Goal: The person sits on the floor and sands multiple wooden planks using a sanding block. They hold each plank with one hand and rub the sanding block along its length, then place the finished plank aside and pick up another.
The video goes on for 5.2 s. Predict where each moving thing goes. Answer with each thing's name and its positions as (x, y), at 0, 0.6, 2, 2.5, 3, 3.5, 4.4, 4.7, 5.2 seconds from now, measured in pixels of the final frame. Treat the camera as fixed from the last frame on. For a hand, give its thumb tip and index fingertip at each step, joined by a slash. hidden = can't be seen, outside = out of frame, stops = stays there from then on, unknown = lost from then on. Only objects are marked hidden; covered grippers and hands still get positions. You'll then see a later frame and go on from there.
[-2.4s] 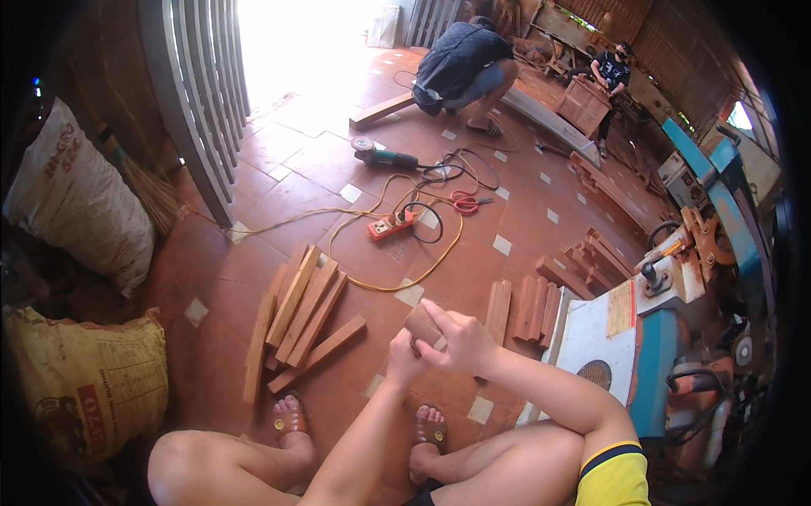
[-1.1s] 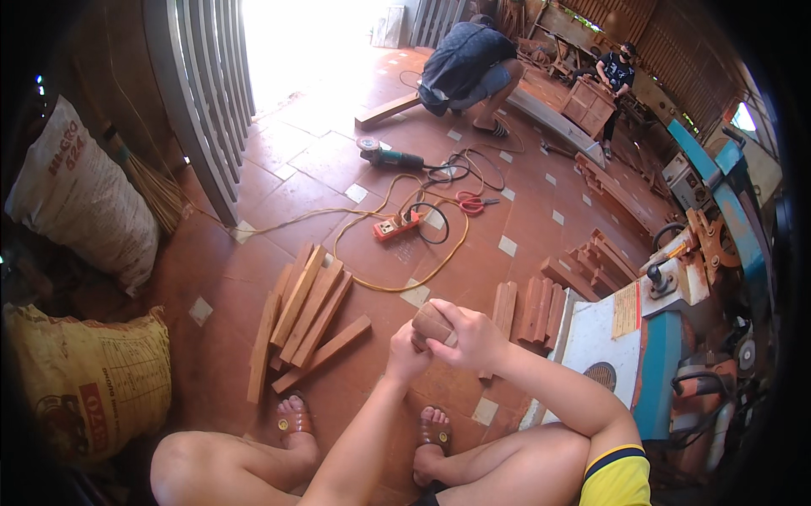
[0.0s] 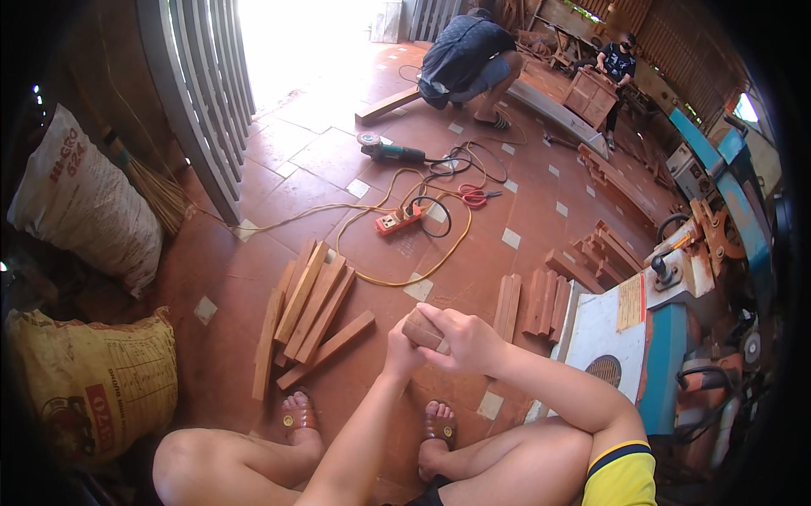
sanding block: (424, 330) (423, 314) (417, 330) (418, 313) (409, 323) (414, 326) (412, 332) (407, 335) (423, 324)
right hand: (424, 352)/(422, 304) (422, 339)/(423, 290) (419, 352)/(417, 305) (418, 335)/(420, 288) (410, 345)/(411, 295) (415, 350)/(414, 300) (413, 352)/(412, 306) (410, 357)/(407, 307) (425, 346)/(425, 297)

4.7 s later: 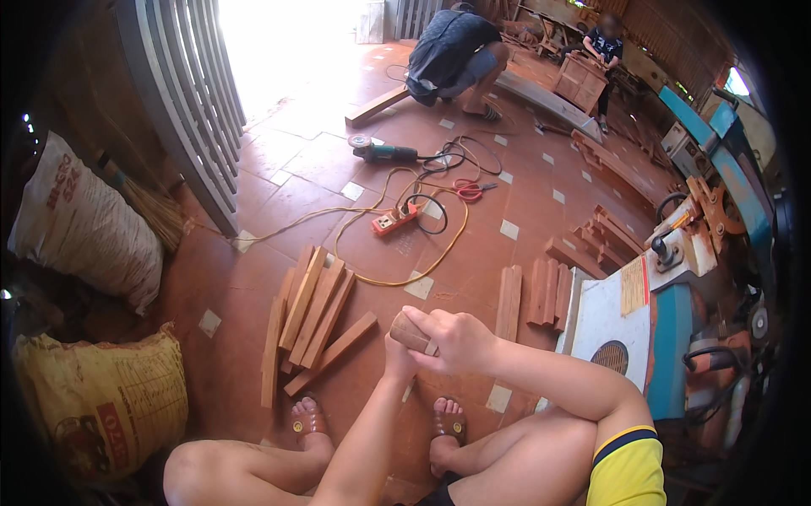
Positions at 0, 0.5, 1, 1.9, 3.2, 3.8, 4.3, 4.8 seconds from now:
sanding block: (409, 334) (424, 322) (417, 320) (416, 325) (417, 318) (416, 318) (420, 316) (411, 323)
right hand: (414, 356)/(407, 306) (427, 344)/(425, 295) (419, 347)/(415, 298) (420, 348)/(416, 298) (418, 341)/(417, 292) (417, 344)/(416, 296) (419, 340)/(415, 292) (416, 342)/(408, 294)

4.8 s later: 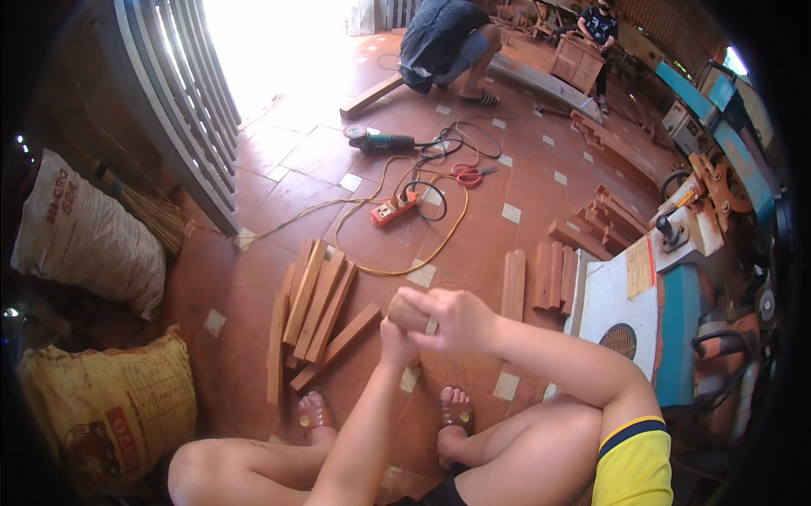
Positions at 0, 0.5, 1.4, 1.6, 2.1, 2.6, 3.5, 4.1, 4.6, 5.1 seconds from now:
sanding block: (408, 314) (408, 325) (406, 314) (394, 331) (396, 328) (405, 319) (429, 303) (423, 314) (417, 314) (414, 321)
wooden plank: hidden hidden hidden hidden hidden hidden (439, 342) (420, 339) hidden hidden
left hand: (426, 317)/(420, 307) (424, 317)/(417, 304) (419, 313)/(419, 308) (406, 315)/(404, 316) (435, 321)/(429, 310) (419, 312)/(421, 308) (455, 337)/(449, 330) (443, 331)/(434, 316) (434, 323)/(427, 312) (428, 320)/(421, 311)
right hand: (413, 332)/(403, 284) (415, 347)/(401, 301) (409, 336)/(401, 287) (404, 354)/(388, 307) (403, 348)/(395, 302) (410, 343)/(404, 296) (429, 325)/(431, 284) (426, 339)/(424, 289) (420, 338)/(417, 287) (418, 343)/(414, 291)

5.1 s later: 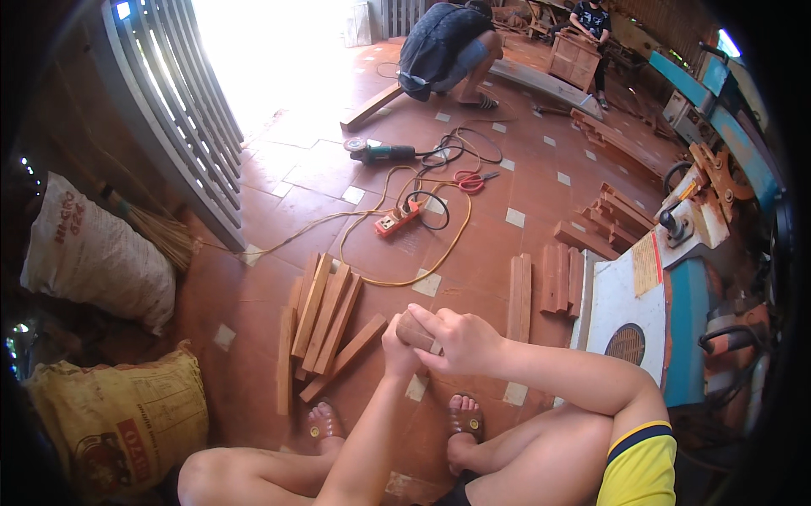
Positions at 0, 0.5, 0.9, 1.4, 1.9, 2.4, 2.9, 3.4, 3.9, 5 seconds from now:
sanding block: (416, 331) (421, 323) (423, 320) (466, 312) (473, 320) (475, 336) (439, 391) (491, 317) (525, 327) (491, 310)
wooden plank: hidden hidden (414, 336) (424, 342) (398, 327) (393, 331) (400, 348) (495, 283) (541, 298) (537, 308)
wooden plank: (343, 357) (343, 357) (343, 357) (343, 357) (343, 357) (343, 357) (343, 357) (343, 357) (369, 350) (454, 332)
left hand: (432, 330)/(425, 321) (437, 327)/(430, 318) (435, 333)/(428, 326) (440, 340)/(428, 333) (406, 328)/(392, 319) (385, 328)/(374, 323) (360, 316)/(365, 329) (353, 368)/(331, 353) (348, 374)/(332, 358) (409, 344)/(415, 346)
right hand: (421, 353)/(415, 302) (424, 349)/(418, 298) (427, 340)/(420, 292) (464, 320)/(471, 300) (476, 333)/(484, 319) (480, 348)/(485, 332) (452, 399)/(443, 379) (491, 327)/(499, 328) (520, 331)/(532, 335) (489, 315)/(494, 308)

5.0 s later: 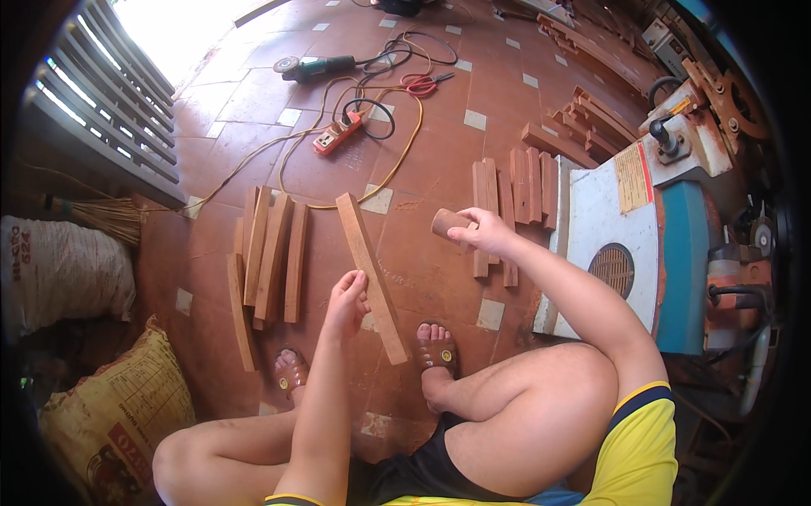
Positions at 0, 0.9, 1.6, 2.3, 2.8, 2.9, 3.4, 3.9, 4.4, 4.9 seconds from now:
sanding block: (450, 225) (425, 260) (427, 296) (430, 252) (420, 283) (413, 322) (417, 312) (417, 302) (426, 275) (447, 266)
wooden plank: (371, 277) (385, 297) (419, 308) (424, 278) (432, 278) (435, 275) (424, 292) (417, 294) (420, 295) (432, 292)
left hand: (360, 274)/(368, 274) (388, 308)/(395, 305) (430, 350)/(429, 337) (419, 349)/(423, 335) (411, 350)/(416, 340) (409, 354)/(414, 344) (406, 359)/(410, 349) (408, 355)/(413, 346) (419, 356)/(419, 347) (419, 361)/(414, 350)
right hand: (448, 232)/(455, 223) (427, 275)/(428, 252) (433, 310)/(426, 284) (426, 266)/(431, 247) (421, 300)/(424, 271) (414, 330)/(413, 295) (417, 322)/(418, 288) (420, 315)/(421, 279) (426, 296)/(427, 264) (437, 286)/(441, 259)

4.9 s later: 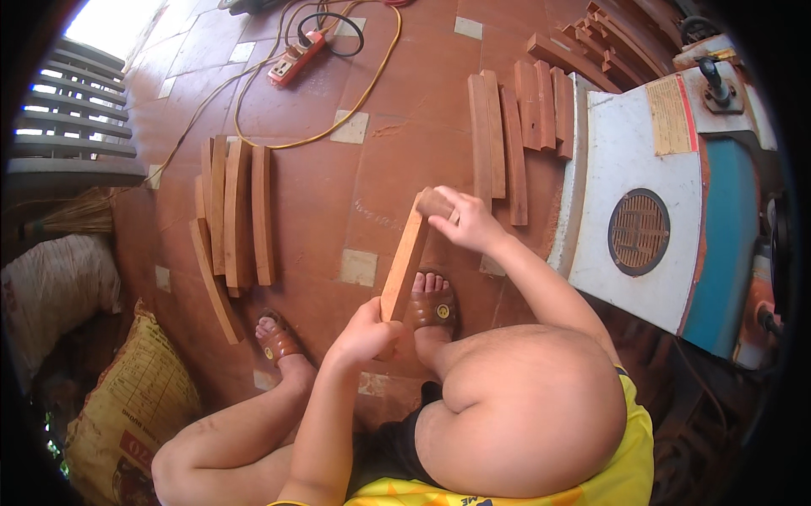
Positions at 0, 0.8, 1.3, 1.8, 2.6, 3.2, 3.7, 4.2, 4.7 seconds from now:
sanding block: (435, 205) (407, 245) (419, 207) (426, 199) (403, 239) (411, 212) (407, 218) (403, 216) (393, 261)
wooden plank: (403, 271) (390, 272) (389, 272) (395, 267) (387, 271) (395, 274) (392, 275) (384, 272) (385, 277)
left hand: (406, 329)/(401, 313) (392, 329)/(387, 311) (384, 320)/(392, 302) (382, 315)/(407, 302) (368, 309)/(396, 301) (396, 326)/(403, 315) (388, 330)/(399, 319) (371, 323)/(390, 323) (369, 322)/(396, 317)
right hand: (424, 231)/(427, 197) (412, 263)/(410, 223) (409, 236)/(417, 199) (414, 224)/(423, 189) (401, 268)/(398, 223) (405, 237)/(407, 199) (404, 245)/(406, 208) (399, 246)/(401, 205) (398, 278)/(392, 236)

